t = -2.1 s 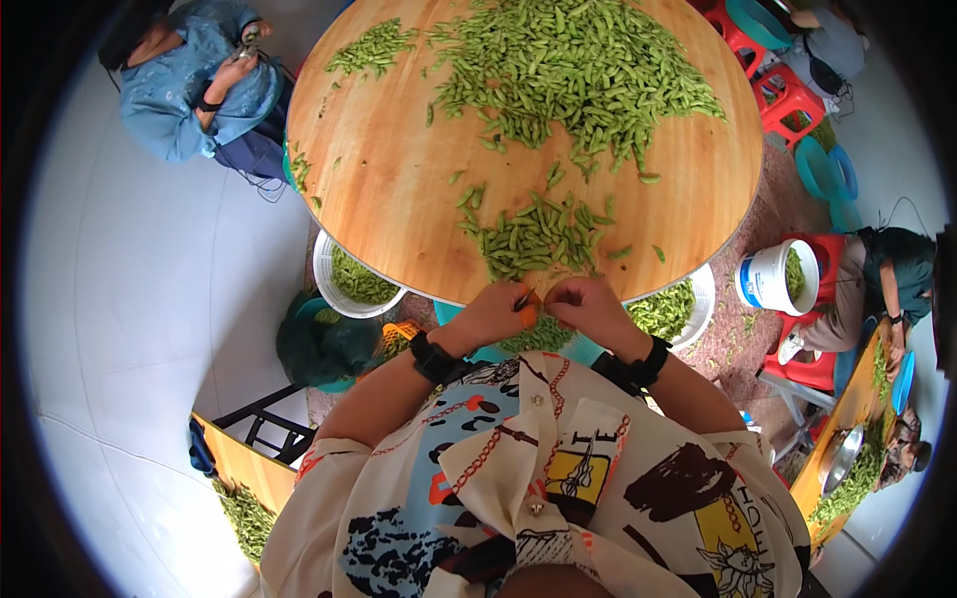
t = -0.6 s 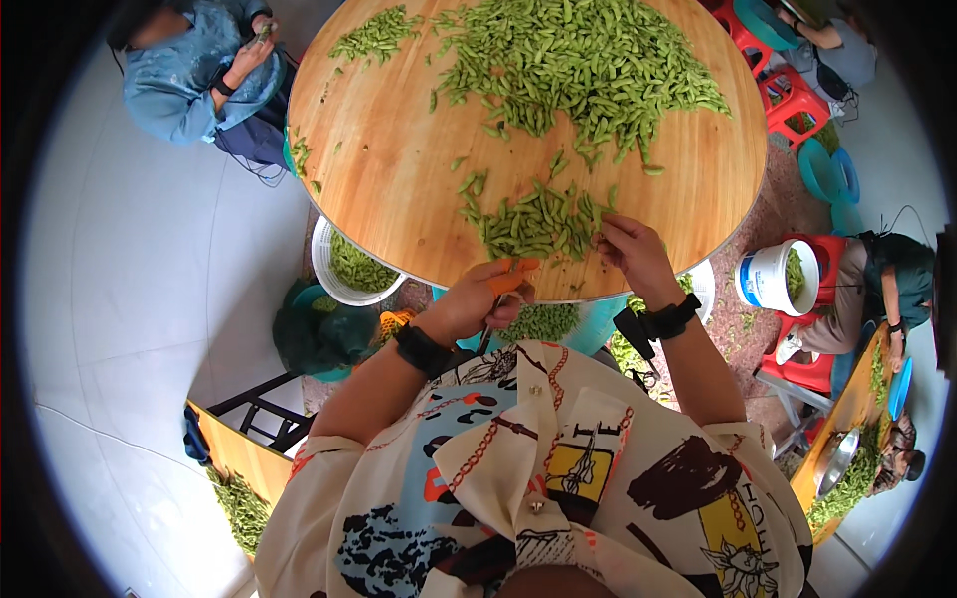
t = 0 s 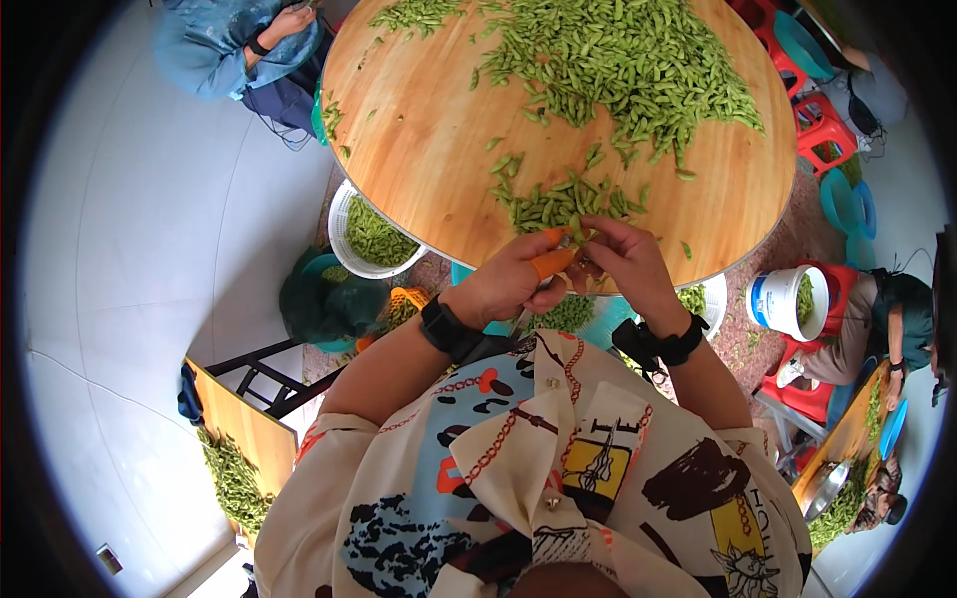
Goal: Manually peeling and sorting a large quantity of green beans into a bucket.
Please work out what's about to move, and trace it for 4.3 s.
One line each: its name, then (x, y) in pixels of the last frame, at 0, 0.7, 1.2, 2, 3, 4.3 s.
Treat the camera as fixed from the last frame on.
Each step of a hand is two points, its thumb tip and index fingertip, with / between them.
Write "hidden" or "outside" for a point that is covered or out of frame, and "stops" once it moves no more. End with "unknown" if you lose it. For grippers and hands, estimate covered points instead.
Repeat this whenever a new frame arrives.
small metal knife: (525, 317) (503, 329) hidden hidden (519, 256) (551, 263)
green bean pod: (576, 230) (566, 239) (576, 263) (558, 253) (553, 255) (583, 271)
left hand: (571, 252)/(581, 257) (564, 265)/(573, 267) (565, 279)/(589, 273) (556, 275)/(563, 283) (540, 255)/(541, 241) (578, 272)/(582, 269)
right hand: (591, 245)/(580, 223) (574, 239)/(568, 222) (582, 231)/(570, 239) (566, 253)/(563, 243) (562, 261)/(557, 267) (587, 277)/(580, 290)

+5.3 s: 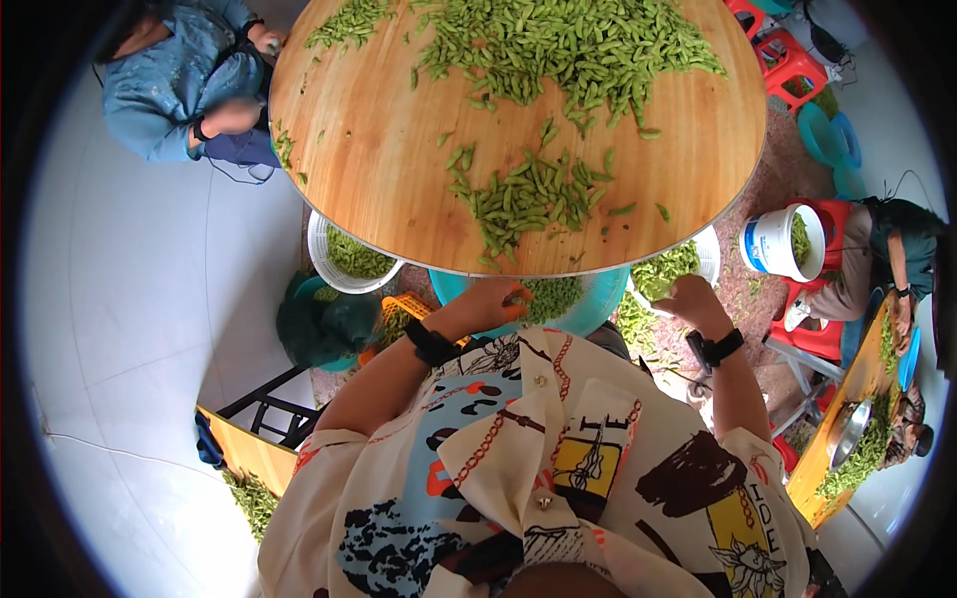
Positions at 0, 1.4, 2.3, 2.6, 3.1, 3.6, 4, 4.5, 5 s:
small metal knife: hidden (494, 318) (483, 319) (482, 319) (478, 324) (479, 297) (479, 277) (480, 253) (484, 251)
green bean pod: hidden (544, 225) (525, 229) (530, 236) (533, 243) (521, 248) (526, 253) (521, 250) (533, 245)
left hand: (526, 304)/(522, 298) (539, 255)/(554, 255) (530, 255)/(537, 258) (529, 255)/(536, 254) (530, 260)/(541, 258) (525, 266)/(534, 268) (522, 267)/(528, 269) (513, 257)/(509, 266) (509, 255)/(512, 258)
right hand: (653, 304)/(672, 302) (557, 232)/(543, 217) (534, 233)/(527, 225) (538, 217)/(532, 222) (538, 222)/(533, 227) (525, 231)/(527, 237) (540, 239)/(532, 238) (531, 238)/(522, 240) (542, 232)/(539, 232)

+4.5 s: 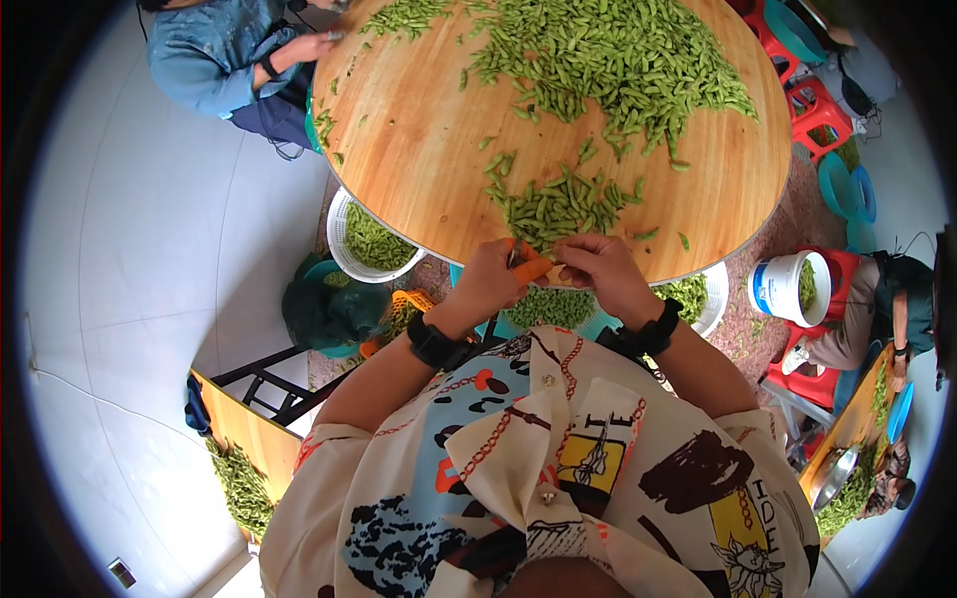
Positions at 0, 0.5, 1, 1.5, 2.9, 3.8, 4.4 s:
small metal knife: (513, 256) (515, 255) (532, 262) hidden (505, 316) hidden hidden
green bean pod: hidden hidden hidden hidden (587, 230) (562, 244) (570, 268)
left hand: (544, 263)/(538, 272) (539, 261)/(542, 265) (553, 268)/(545, 266) (540, 310)/(532, 304) (559, 253)/(575, 243) (560, 263)/(567, 263) (559, 285)/(569, 288)
right hand: (564, 248)/(554, 249) (574, 244)/(570, 244) (563, 250)/(563, 252) (634, 300)/(635, 301) (600, 217)/(587, 215) (572, 246)/(566, 239) (576, 246)/(569, 251)

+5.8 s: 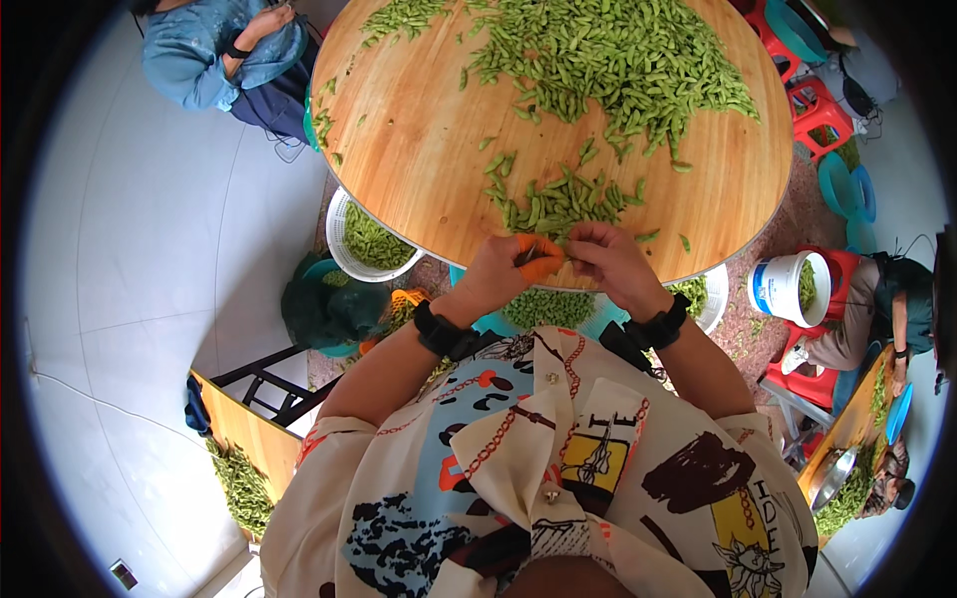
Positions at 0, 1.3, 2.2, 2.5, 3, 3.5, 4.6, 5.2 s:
small metal knife: hidden (521, 280) (510, 283) (516, 279) (496, 332) (486, 335) (494, 332) hidden
green bean pod: (565, 250) (557, 267) (551, 267) (543, 271) (563, 269) (559, 261) (550, 258) (541, 259)
left hand: (551, 270)/(553, 256) (531, 256)/(543, 255) (539, 273)/(542, 277) (539, 288)/(539, 293) (526, 304)/(526, 310) (532, 282)/(547, 266) (543, 279)/(555, 277) (532, 276)/(541, 273)
right hand: (570, 243)/(569, 242) (566, 269)/(564, 256) (554, 276)/(552, 264) (550, 279)/(546, 268) (572, 273)/(558, 263) (568, 255)/(557, 254) (558, 239)/(547, 239) (546, 262)/(547, 253)

